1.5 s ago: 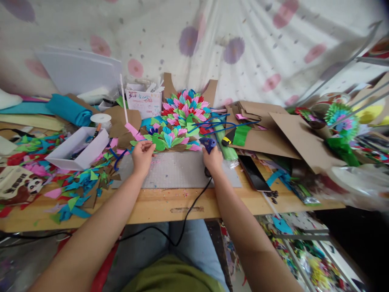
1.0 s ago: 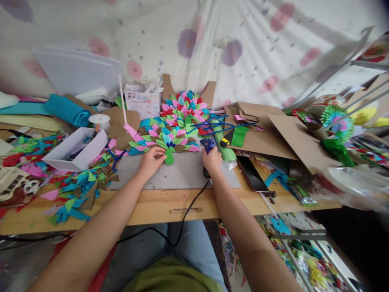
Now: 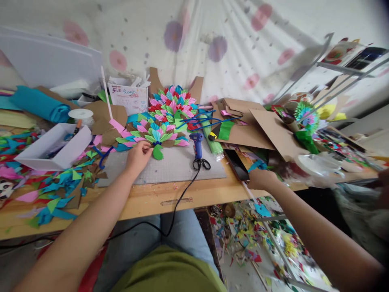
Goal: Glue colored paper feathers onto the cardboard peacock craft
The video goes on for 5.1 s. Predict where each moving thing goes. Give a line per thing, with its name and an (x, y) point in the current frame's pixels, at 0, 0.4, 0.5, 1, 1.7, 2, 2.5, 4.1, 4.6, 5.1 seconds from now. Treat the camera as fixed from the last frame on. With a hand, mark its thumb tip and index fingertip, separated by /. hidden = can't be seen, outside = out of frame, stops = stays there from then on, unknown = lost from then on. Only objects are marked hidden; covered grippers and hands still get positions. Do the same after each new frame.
blue hot glue gun: (198, 143) (198, 143) (198, 143) (198, 143) (198, 143) (198, 143) (196, 142) (177, 141) (169, 146) (168, 146)
green paper peacock body cutout: (157, 152) (157, 152) (157, 153) (157, 152) (158, 153) (157, 153) (157, 153) (145, 136) stops
long white glue stick: (249, 192) (246, 189) (247, 186) (252, 169) (236, 120) (235, 129) (220, 143) (220, 144) (215, 150) (214, 149)
black smartphone: (236, 165) (236, 165) (236, 164) (228, 158) stops
left hand: (152, 150)/(151, 147) (150, 149)/(151, 146) (150, 149)/(151, 146) (150, 148)/(150, 146) (153, 148)/(154, 145) (182, 155)/(180, 152) (200, 155)/(196, 156) (142, 136)/(140, 138) (145, 139)/(143, 141) (144, 140)/(143, 141)
right hand: (252, 186)/(252, 186) (245, 188)/(249, 189) (244, 186)/(250, 188) (253, 168)/(257, 173) (212, 133)/(214, 133) (210, 134)/(212, 134) (203, 137)/(207, 143) (172, 145)/(174, 147) (165, 150)/(167, 147) (165, 150)/(168, 147)

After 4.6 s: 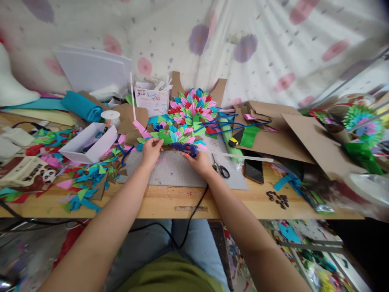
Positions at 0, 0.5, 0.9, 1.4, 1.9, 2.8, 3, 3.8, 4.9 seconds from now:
blue hot glue gun: (187, 148) (186, 148) (186, 148) (186, 147) (187, 147) (192, 145) (212, 138) (218, 141) (218, 145)
green paper peacock body cutout: (165, 139) (165, 138) (165, 138) (165, 138) (165, 138) (164, 138) (160, 134) (157, 135) (146, 135)
long white glue stick: (237, 157) (236, 156) (236, 156) (236, 157) (236, 157) (240, 155) (255, 156) (256, 148) (254, 149)
left hand: (163, 140)/(162, 141) (163, 140)/(161, 142) (163, 140)/(161, 142) (163, 140)/(161, 142) (163, 140)/(161, 142) (161, 138)/(159, 141) (158, 135)/(155, 139) (155, 136)/(153, 138) (142, 136)/(141, 137)
right hand: (182, 153)/(185, 149) (182, 153)/(185, 149) (182, 152)/(185, 148) (182, 152)/(185, 147) (183, 152)/(186, 148) (187, 149)/(191, 149) (206, 141)/(210, 144) (212, 154)/(218, 154) (149, 165)/(154, 157)

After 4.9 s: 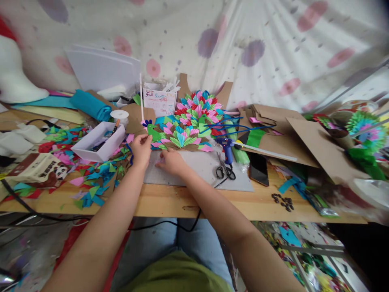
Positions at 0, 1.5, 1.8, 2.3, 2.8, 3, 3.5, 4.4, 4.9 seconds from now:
green paper peacock body cutout: (155, 135) (165, 143) (165, 143) (166, 143) (166, 144) (166, 143) (165, 143) (166, 143) (160, 137)
left hand: (151, 136)/(150, 136) (164, 144)/(161, 147) (164, 144)/(162, 147) (164, 144)/(161, 147) (164, 143)/(162, 146) (164, 143)/(161, 146) (164, 142)/(161, 146) (164, 143)/(162, 145) (158, 138)/(154, 141)
right hand: (157, 165)/(161, 157) (170, 145)/(166, 139) (171, 145)/(166, 139) (174, 144)/(170, 138) (175, 145)/(170, 139) (174, 144)/(169, 140) (173, 144)/(168, 141) (174, 144)/(170, 142) (176, 144)/(174, 142)

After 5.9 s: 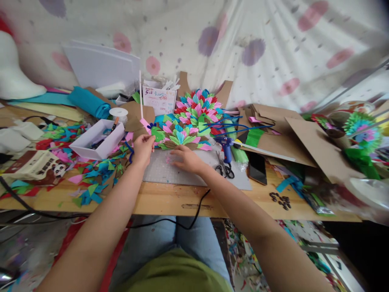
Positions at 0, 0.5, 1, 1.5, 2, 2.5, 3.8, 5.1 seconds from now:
green paper peacock body cutout: (158, 135) (160, 136) (166, 141) (167, 141) (166, 141) (166, 140) (162, 137) (167, 140)
left hand: (155, 136)/(152, 138) (157, 138)/(154, 139) (165, 142)/(161, 145) (165, 142)/(162, 145) (165, 142)/(162, 145) (165, 142)/(162, 145) (160, 139)/(158, 140) (165, 142)/(162, 144)
right hand: (172, 163)/(169, 153) (168, 158)/(167, 160) (173, 143)/(171, 144) (173, 143)/(171, 145) (171, 143)/(169, 145) (173, 143)/(171, 145) (168, 158)/(165, 157) (174, 144)/(172, 146)

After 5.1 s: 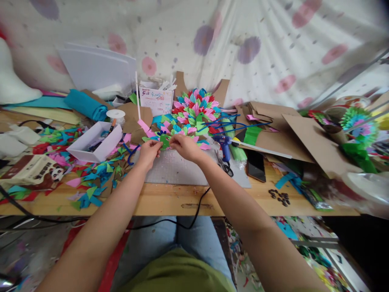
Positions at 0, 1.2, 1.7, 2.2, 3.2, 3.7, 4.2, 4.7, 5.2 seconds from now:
right hand: (173, 144)/(170, 146) (171, 144)/(171, 146) (173, 144)/(172, 146) (171, 144)/(171, 144) (173, 162)/(165, 158) (169, 161)/(170, 155) (165, 159)/(166, 160) (171, 138)/(174, 145) (168, 142)/(175, 147)

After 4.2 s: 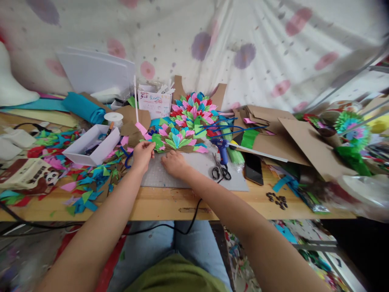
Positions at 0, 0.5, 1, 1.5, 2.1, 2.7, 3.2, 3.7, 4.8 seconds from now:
left hand: (156, 143)/(153, 145) (162, 147)/(158, 149) (162, 147)/(158, 149) (162, 147)/(158, 150) (161, 148)/(159, 150) (163, 147)/(159, 150) (156, 143)/(153, 145) stops
right hand: (163, 162)/(164, 163) (169, 142)/(172, 148) (166, 145)/(173, 150) (167, 146)/(174, 149) (162, 147)/(169, 150) (167, 146)/(173, 147) (181, 158)/(180, 156) (180, 166)/(170, 161) (181, 164)/(169, 161)

